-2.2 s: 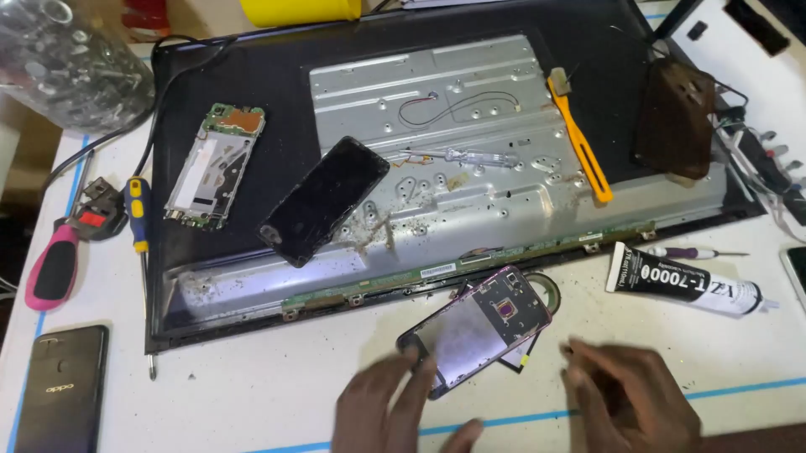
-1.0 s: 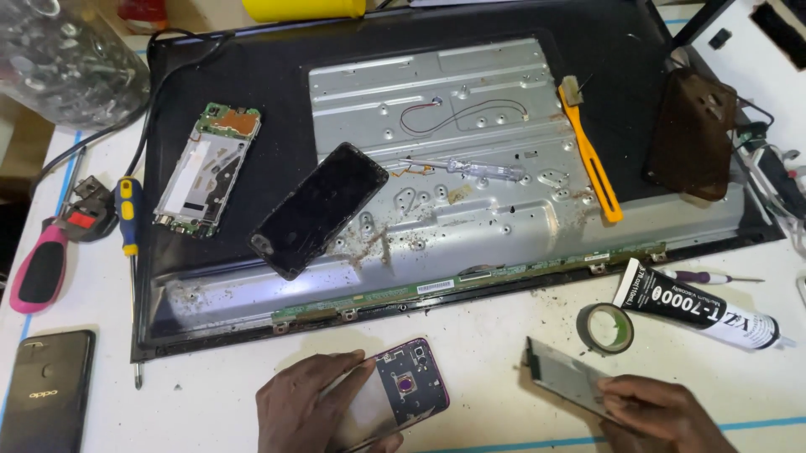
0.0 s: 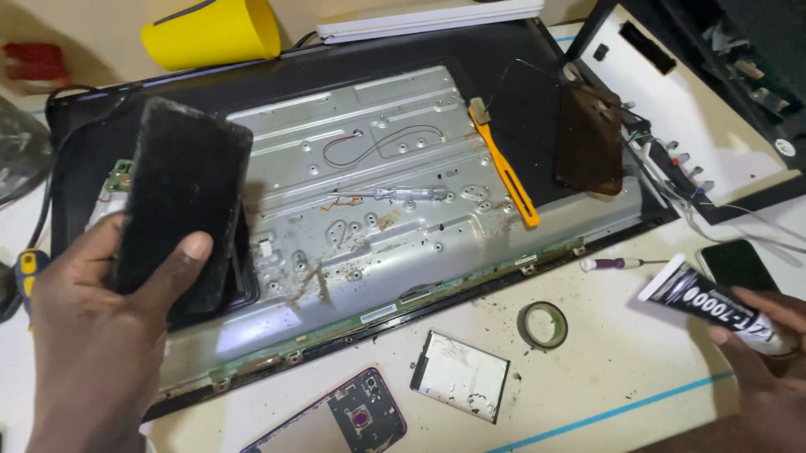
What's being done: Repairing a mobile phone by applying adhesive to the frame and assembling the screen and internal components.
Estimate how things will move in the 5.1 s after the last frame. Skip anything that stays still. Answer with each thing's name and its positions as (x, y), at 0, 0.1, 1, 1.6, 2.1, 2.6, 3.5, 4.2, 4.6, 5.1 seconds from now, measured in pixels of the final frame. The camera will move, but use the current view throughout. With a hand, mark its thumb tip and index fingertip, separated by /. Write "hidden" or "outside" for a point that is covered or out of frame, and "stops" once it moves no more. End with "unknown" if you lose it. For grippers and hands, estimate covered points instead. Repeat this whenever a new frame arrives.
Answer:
black phone back cover: (184, 201) (196, 174) (204, 169) (196, 166) (279, 180) (344, 209) (345, 213) (331, 203) (326, 156) (319, 156)
black and white T-7000 glue tube: (718, 306) (685, 332) (622, 300) stops
clear-handled screwdriver: (397, 194) (397, 194) (397, 194) (425, 184) (427, 296) (417, 330) (425, 366) stops
small metal blade: (418, 292) (418, 292) (418, 292) (418, 292) hidden hidden (422, 292) (384, 222) (361, 179) (369, 196)
left hand: (203, 241)/(187, 247) (220, 213)/(210, 194) (180, 185)/(181, 170) (177, 190)/(159, 163) (267, 206)/(241, 175) (320, 233)/(317, 194) (325, 241)/(322, 198) (318, 241)/(294, 210) (320, 191)/(307, 160) (318, 193)/(278, 132)
right hand: (709, 327)/(746, 292) (698, 360)/(705, 310) (472, 241)/(468, 225) (419, 195)/(425, 177) (416, 307)/(404, 292) (407, 338)/(394, 325) (427, 296)/(435, 287) (441, 288)/(423, 289) (353, 212)/(354, 180) (364, 201)/(363, 196)

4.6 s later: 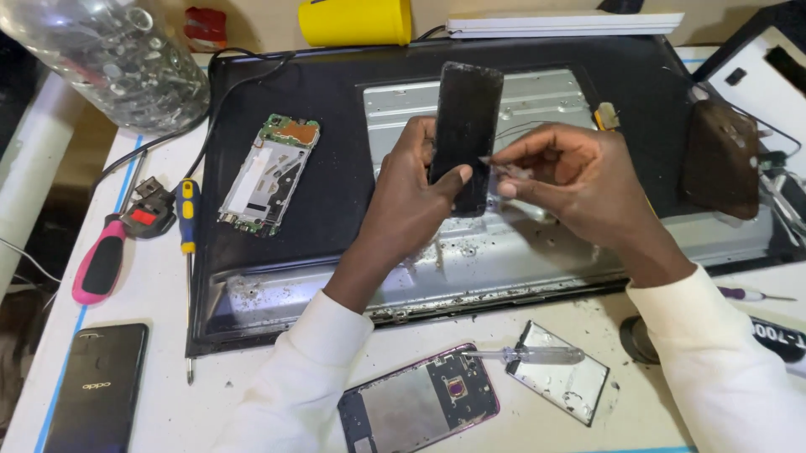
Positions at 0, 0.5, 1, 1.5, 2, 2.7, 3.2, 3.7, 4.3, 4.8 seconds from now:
small metal blade: (494, 165) (493, 184) (490, 177) (487, 183) (484, 189) (490, 174) (484, 192) (479, 203) (479, 204) (483, 190)
left hand: (468, 166)/(459, 136) (468, 168)/(433, 108) (481, 170)/(470, 120) (476, 175)/(461, 113) (472, 172)/(445, 107) (473, 165)/(466, 114) (468, 178)/(457, 112) (466, 181)/(464, 133) (469, 180)/(467, 133) (474, 171)/(462, 118)
right hand: (499, 190)/(501, 161) (500, 183)/(499, 179) (500, 174)/(502, 172) (495, 180)/(499, 179) (489, 185)/(495, 184) (502, 174)/(505, 171) (490, 190)/(495, 190) (484, 200)/(482, 202) (484, 203)/(483, 202) (490, 189)/(494, 184)

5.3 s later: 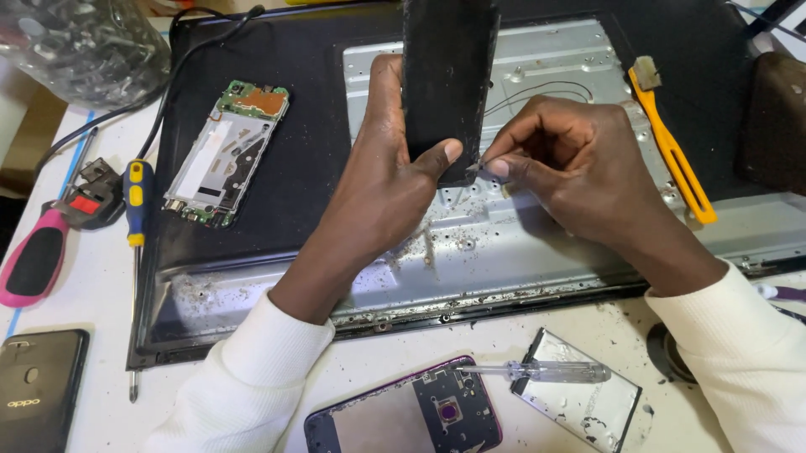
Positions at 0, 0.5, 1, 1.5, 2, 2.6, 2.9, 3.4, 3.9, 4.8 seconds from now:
black phone back cover: (447, 84) (451, 83) (451, 78) (454, 76) (458, 78) (454, 81) (453, 77) (451, 77) (450, 81) (409, 51)
small metal blade: (476, 166) (474, 180) (475, 174) (471, 182) (470, 182) (471, 182) (471, 182) (475, 181) (479, 180) (503, 147)
left hand: (459, 138)/(441, 67) (461, 133)/(434, 64) (464, 136)/(431, 64) (471, 130)/(439, 75) (474, 130)/(442, 81) (477, 129)/(441, 79) (475, 132)/(435, 77) (464, 140)/(438, 75) (462, 137)/(425, 61) (448, 108)/(379, 84)
right hand: (484, 165)/(493, 160) (487, 173)/(483, 178) (481, 166)/(486, 170) (478, 178)/(476, 180) (479, 178)/(474, 179) (483, 175)/(474, 179) (484, 176)/(477, 178) (487, 174)/(483, 180) (488, 173)/(485, 178) (516, 144)/(502, 143)

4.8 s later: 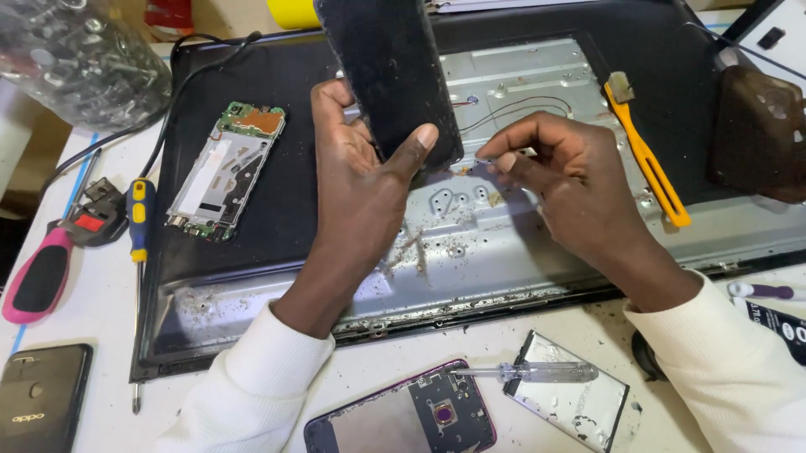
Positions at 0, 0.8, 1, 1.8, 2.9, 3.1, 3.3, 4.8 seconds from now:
black phone back cover: (393, 76) (391, 89) (391, 93) (403, 105) (425, 182) (390, 148) (399, 154) (402, 180)
black and white T-7000 glue tube: (778, 330) (778, 330) (778, 330) outside (712, 13) (618, 123) (600, 141) (616, 165)
small metal blade: (486, 160) (518, 159) (505, 142) (511, 168) stops
left hand: (431, 126)/(366, 105) (438, 131)/(378, 73) (441, 130)/(394, 75) (431, 125)/(417, 108) (357, 122)/(500, 154) (479, 196)/(468, 161) (483, 192)/(470, 170) (477, 189)/(474, 195)
right hand: (497, 156)/(484, 155) (487, 176)/(497, 159) (498, 151)/(501, 138) outside (676, 86)/(678, 130) (589, 158)/(573, 175) (570, 169)/(538, 155) (578, 209)/(578, 130)

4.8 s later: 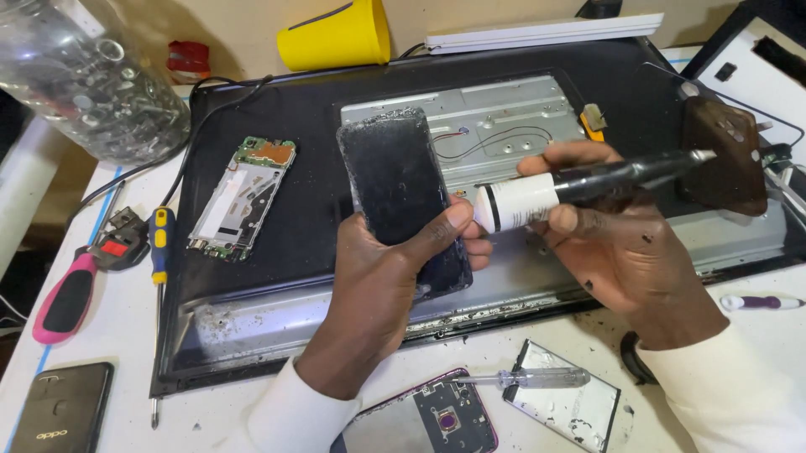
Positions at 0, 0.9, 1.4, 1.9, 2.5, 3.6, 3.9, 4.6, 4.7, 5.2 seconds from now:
black phone back cover: (403, 201) (382, 175) (382, 172) (397, 217) (333, 171) (376, 143) (374, 145) (376, 145) stops
black and white T-7000 glue tube: (582, 185) (543, 202) (522, 225) (576, 176) (672, 147) (600, 244) (596, 244) (597, 246) (597, 247) (607, 238)
left hand: (468, 208)/(466, 214) (446, 189)/(445, 223) (442, 190)/(433, 228) (424, 210)/(419, 205) (262, 122)/(390, 130) (399, 168)/(352, 214) (395, 166)/(354, 214) (392, 165)/(347, 216) (392, 165)/(350, 215) (395, 170)/(355, 210)
right hand: (557, 224)/(554, 156) (593, 176)/(556, 173) (530, 232)/(493, 196) (567, 199)/(584, 143) (743, 101)/(707, 69) (544, 245)/(600, 226) (538, 244)/(595, 229) (537, 245)/(596, 231) (536, 247)/(594, 230) (556, 233)/(609, 218)

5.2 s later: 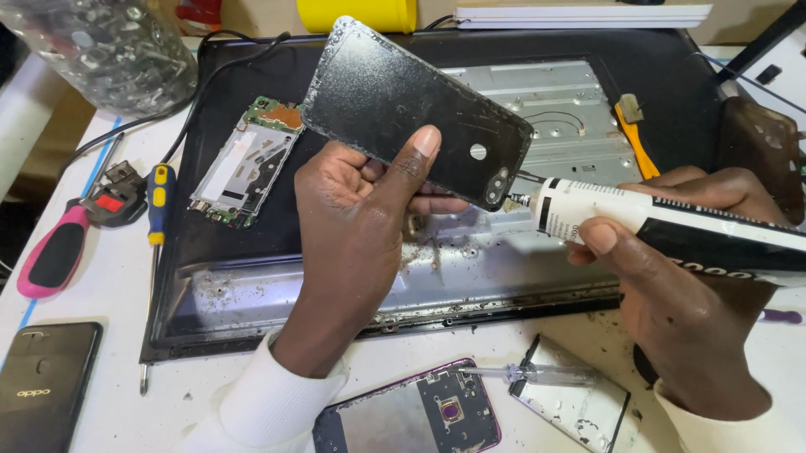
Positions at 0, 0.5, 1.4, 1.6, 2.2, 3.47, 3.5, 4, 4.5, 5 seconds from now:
black phone back cover: (416, 113) (419, 114) (432, 122) (435, 124) (443, 129) (466, 145) (466, 145) (451, 135) (470, 151) (484, 165)
black and white T-7000 glue tube: (665, 232) (676, 233) (701, 218) (705, 216) (721, 201) (716, 206) stops
left hand: (430, 139)/(380, 182) (433, 140)/(388, 194) (445, 147)/(398, 195) (450, 150)/(399, 195) (456, 157)/(400, 195) (474, 175)/(412, 209) (473, 175)/(411, 210) (462, 162)/(403, 190) (482, 175)/(441, 202) (494, 189)/(439, 216)
right hand: (596, 223)/(658, 212) (596, 227)/(658, 220) (625, 202)/(686, 207) (628, 202)/(684, 204) (655, 187)/(722, 189) (657, 193)/(738, 181) (656, 192)/(736, 181) (670, 192)/(763, 175) (666, 196)/(741, 184) (664, 192)/(731, 185)

